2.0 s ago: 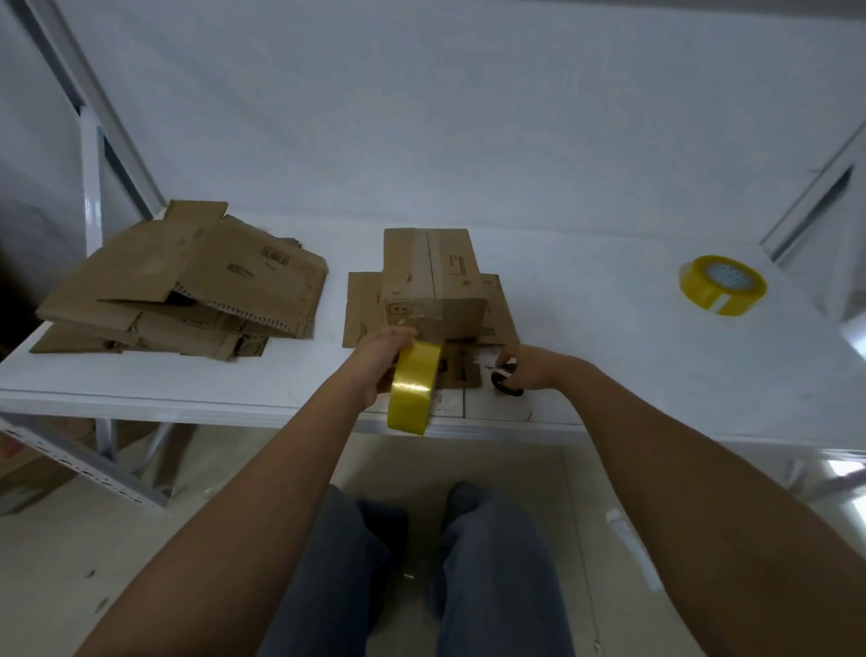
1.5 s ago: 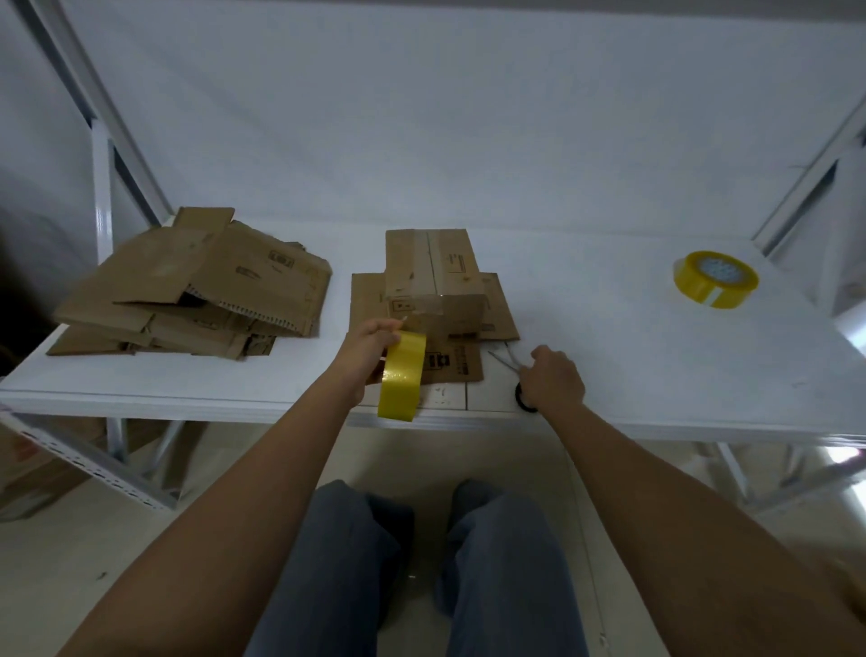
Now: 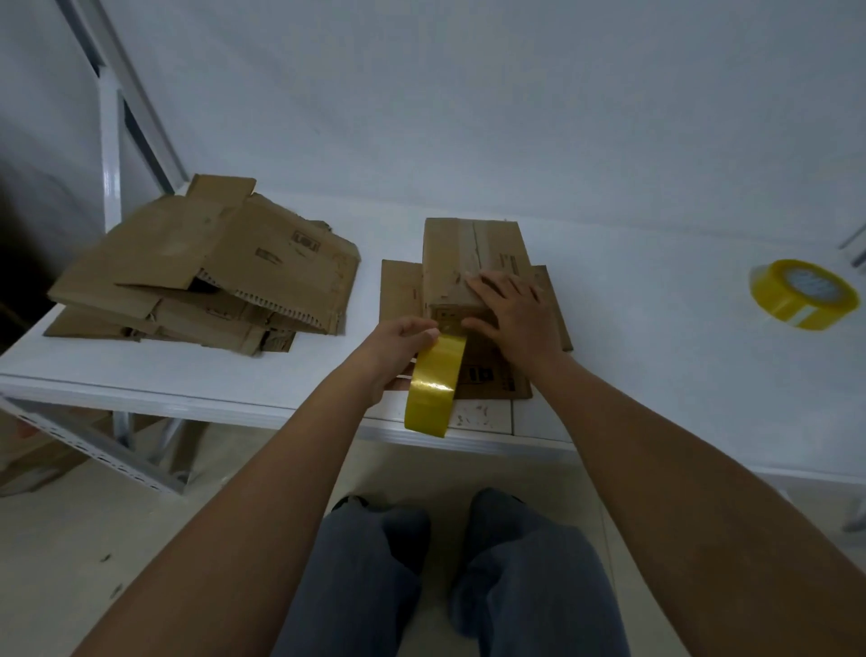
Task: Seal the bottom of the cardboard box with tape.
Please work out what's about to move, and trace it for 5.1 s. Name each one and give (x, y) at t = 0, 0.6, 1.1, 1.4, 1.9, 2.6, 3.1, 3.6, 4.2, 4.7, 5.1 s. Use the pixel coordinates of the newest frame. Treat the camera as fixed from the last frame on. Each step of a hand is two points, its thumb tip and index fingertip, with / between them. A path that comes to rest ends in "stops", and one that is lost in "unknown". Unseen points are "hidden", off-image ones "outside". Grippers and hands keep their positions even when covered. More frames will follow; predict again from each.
yellow tape roll: (434, 383) (401, 364) (413, 410) (428, 419) (451, 480) (476, 474) (564, 427) (532, 311) (512, 319) stops
left hand: (436, 327)/(440, 325) (395, 311)/(409, 301) (382, 376)/(399, 359) (389, 385)/(410, 361) (376, 427)/(401, 437) (404, 384)/(408, 381) (372, 356)/(370, 356) (368, 317)/(369, 323) (374, 340)/(378, 338) (394, 341)/(396, 336) (394, 356)/(381, 340)
right hand: (464, 311)/(471, 274) (455, 317)/(467, 282) (442, 339)/(449, 312) (428, 434)/(464, 346) (434, 480)/(457, 397) (458, 506)/(463, 394) (540, 446)/(542, 373) (493, 324)/(488, 273) (468, 323)/(467, 285) (464, 323)/(463, 286) (462, 319)/(463, 283)

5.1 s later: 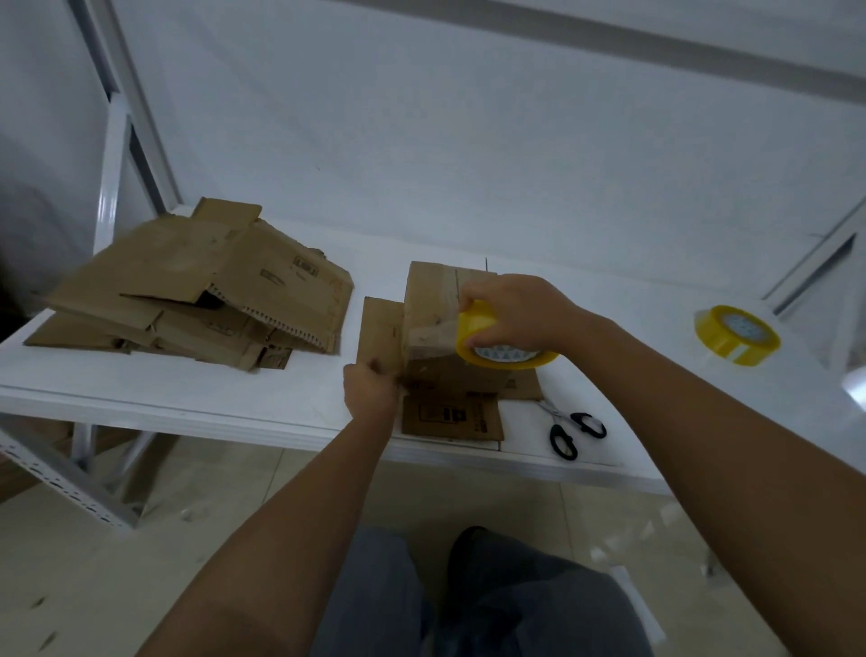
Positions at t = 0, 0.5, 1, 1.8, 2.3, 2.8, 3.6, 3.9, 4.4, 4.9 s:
yellow tape roll: (503, 337) (505, 334) (499, 329) (502, 322) (584, 346) (574, 372) (520, 382) (523, 380) (495, 389) (466, 395)
small cardboard box: (449, 335) (449, 335) (449, 335) (449, 335) (449, 335) (449, 335) (451, 320) (452, 321) (452, 321) (465, 317)
left hand: (390, 376)/(376, 361) (414, 374)/(420, 323) (453, 375)/(436, 329) (466, 349)/(463, 326) (464, 373)/(450, 325) (476, 378)/(451, 328) (477, 334)/(468, 310) (482, 344)/(469, 310) (464, 344)/(456, 316) (448, 333)/(447, 314)
right hand: (463, 338)/(463, 307) (463, 332)/(463, 301) (494, 327)/(481, 279) (494, 308)/(505, 271) (561, 345)/(535, 306) (552, 372)/(529, 338) (491, 376)/(477, 346) (505, 376)/(490, 330) (490, 377)/(496, 343) (478, 370)/(472, 351)

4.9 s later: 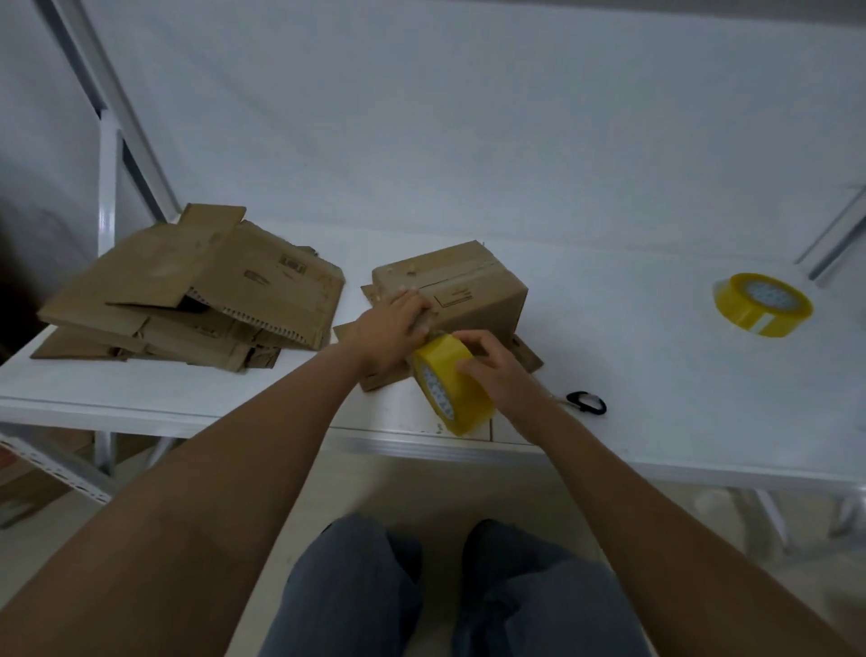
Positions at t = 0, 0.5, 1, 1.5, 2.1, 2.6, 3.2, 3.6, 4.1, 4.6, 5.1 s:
yellow tape roll: (451, 385) (435, 378) (437, 397) (436, 393) (438, 390) (438, 390) (440, 392) (433, 394) (413, 405) stops
small cardboard box: (447, 303) (459, 299) (462, 302) (463, 300) (465, 300) (463, 307) stops
black-handled scissors: (575, 402) (575, 402) (575, 402) (575, 402) (558, 408) (545, 408) (497, 356) (476, 341) (461, 350) (462, 352) (451, 359)
left hand: (428, 322)/(429, 302) (431, 306)/(434, 283) (430, 308)/(437, 282) (437, 317)/(427, 296) (440, 331)/(429, 298) (429, 327)/(416, 313) (424, 347)/(427, 346) (416, 351)/(423, 345) (407, 357)/(421, 354) (415, 349)/(419, 358) (402, 351)/(407, 355)
right hand: (456, 357)/(450, 338) (449, 335)/(447, 324) (448, 347)/(449, 344) (454, 365)/(451, 368) (557, 411)/(573, 405) (543, 413)/(555, 408) (483, 364)/(489, 365) (464, 348)/(472, 354) (456, 355)/(466, 360) (453, 359)/(455, 361) (443, 368)/(456, 374)

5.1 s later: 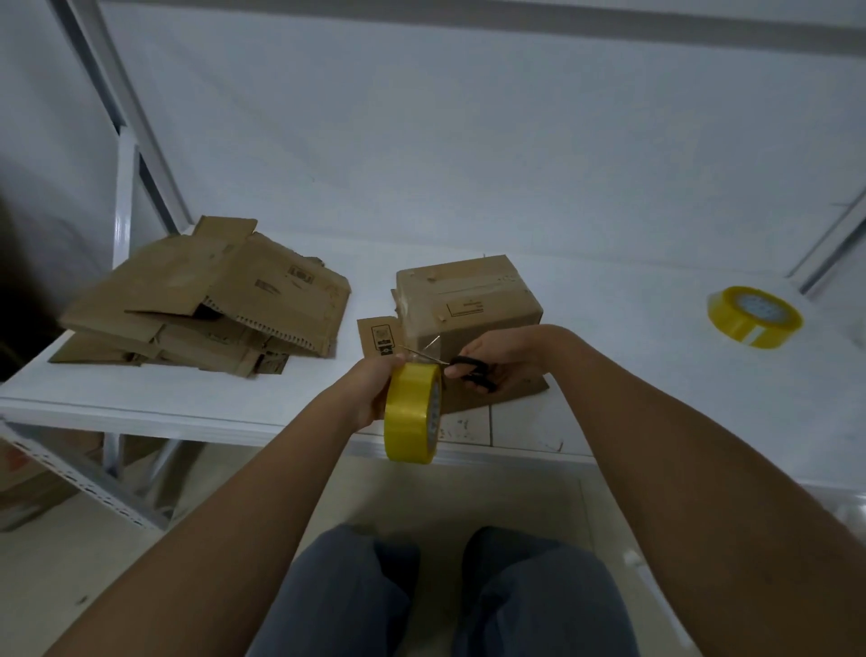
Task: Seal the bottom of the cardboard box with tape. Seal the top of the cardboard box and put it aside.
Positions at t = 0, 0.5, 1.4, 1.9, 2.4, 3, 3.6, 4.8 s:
yellow tape roll: (413, 412) (424, 424) (500, 446) (463, 424) (506, 409) (555, 401) (586, 396) (585, 397)
small cardboard box: (465, 314) (465, 314) (465, 314) (465, 314) (465, 314) (465, 314) (465, 314) (439, 326)
black-handled scissors: (453, 366) (517, 394) (630, 411) stops
left hand: (407, 357)/(411, 362) (421, 366)/(433, 365) (510, 429)/(517, 395) (472, 430)/(441, 359) (519, 418)/(481, 351) (480, 404)/(479, 387) (467, 422)/(462, 387) (424, 350)/(420, 303)
right hand: (445, 374)/(458, 380) (513, 407)/(523, 395) (527, 396)/(519, 390) (494, 389)/(496, 400) (535, 377)/(578, 347) (545, 423)/(544, 381) (584, 427)/(568, 380) (444, 331)/(443, 309)

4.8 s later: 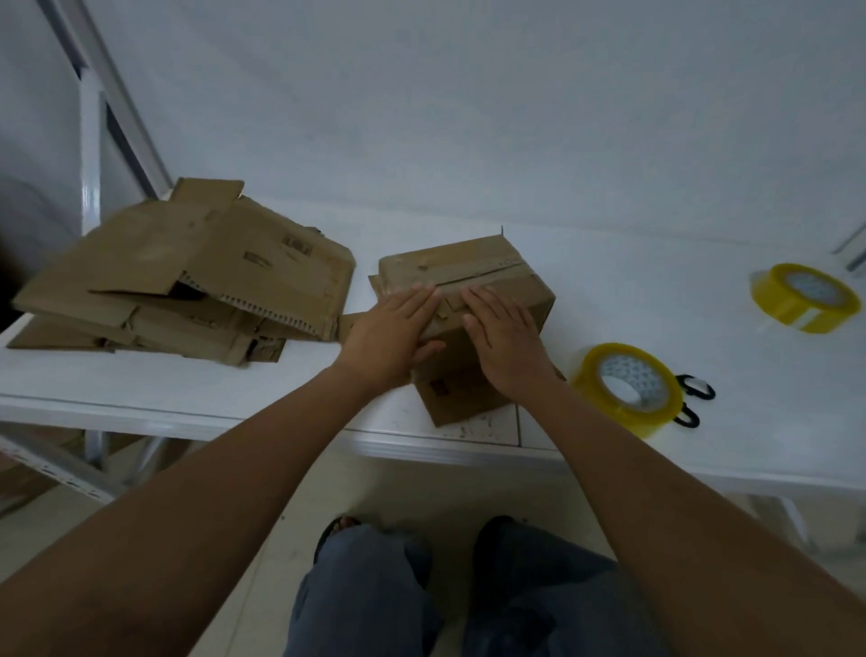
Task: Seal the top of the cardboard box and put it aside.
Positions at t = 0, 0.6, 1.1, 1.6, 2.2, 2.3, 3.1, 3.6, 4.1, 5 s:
small cardboard box: (460, 309) (442, 353) (450, 351) (454, 348) (455, 339) (455, 338) (446, 339) (449, 336) (453, 328) (487, 342)
left hand: (444, 337)/(438, 281) (438, 367)/(453, 344) (427, 365)/(444, 339) (431, 372)/(447, 341) (428, 347)/(445, 319) (432, 348)/(446, 317) (389, 359)/(422, 329) (400, 356)/(429, 328) (443, 348)/(457, 320) (496, 348)/(495, 302)
right hand: (468, 315)/(464, 288) (482, 329)/(473, 304) (465, 392)/(459, 346) (443, 409)/(455, 364) (464, 381)/(476, 351) (464, 371)/(481, 350) (496, 333)/(481, 324) (500, 331)/(485, 320) (504, 331)/(490, 318) (541, 311)/(572, 313)

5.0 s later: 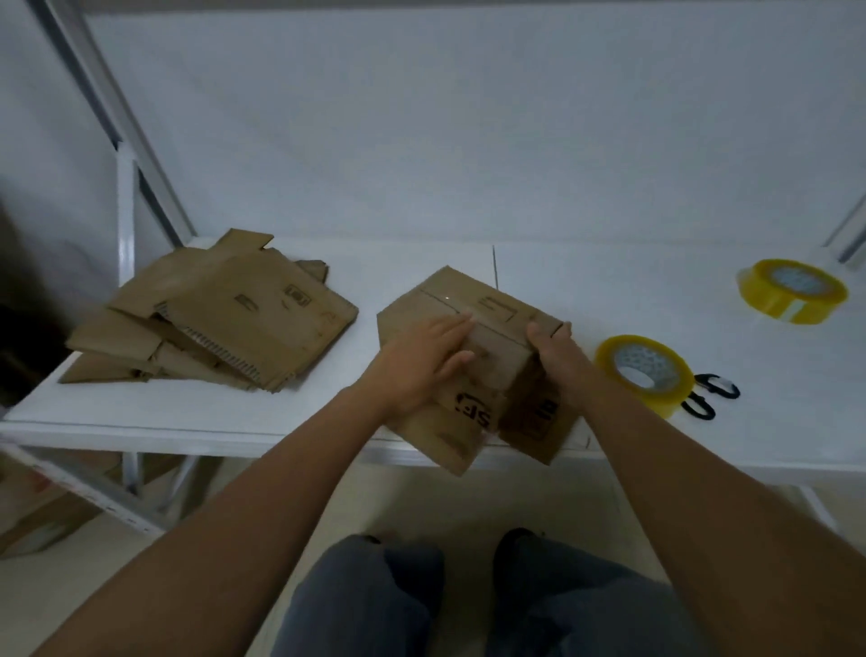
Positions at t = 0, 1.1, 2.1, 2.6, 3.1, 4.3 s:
yellow tape roll: (643, 375) (643, 375) (626, 373) (595, 500) (534, 540) (524, 522)
small cardboard box: (471, 350) (438, 362) (474, 344) stops
left hand: (474, 353)/(474, 313) (430, 425)/(426, 332) (527, 378)/(499, 324) (536, 370)/(554, 380) (470, 419)/(485, 421) (407, 427)/(416, 429)
right hand: (522, 319)/(555, 320) (506, 327)/(517, 311) (632, 387)/(617, 348) (560, 498)/(591, 444) (510, 532)/(549, 474) (494, 524)/(492, 425)

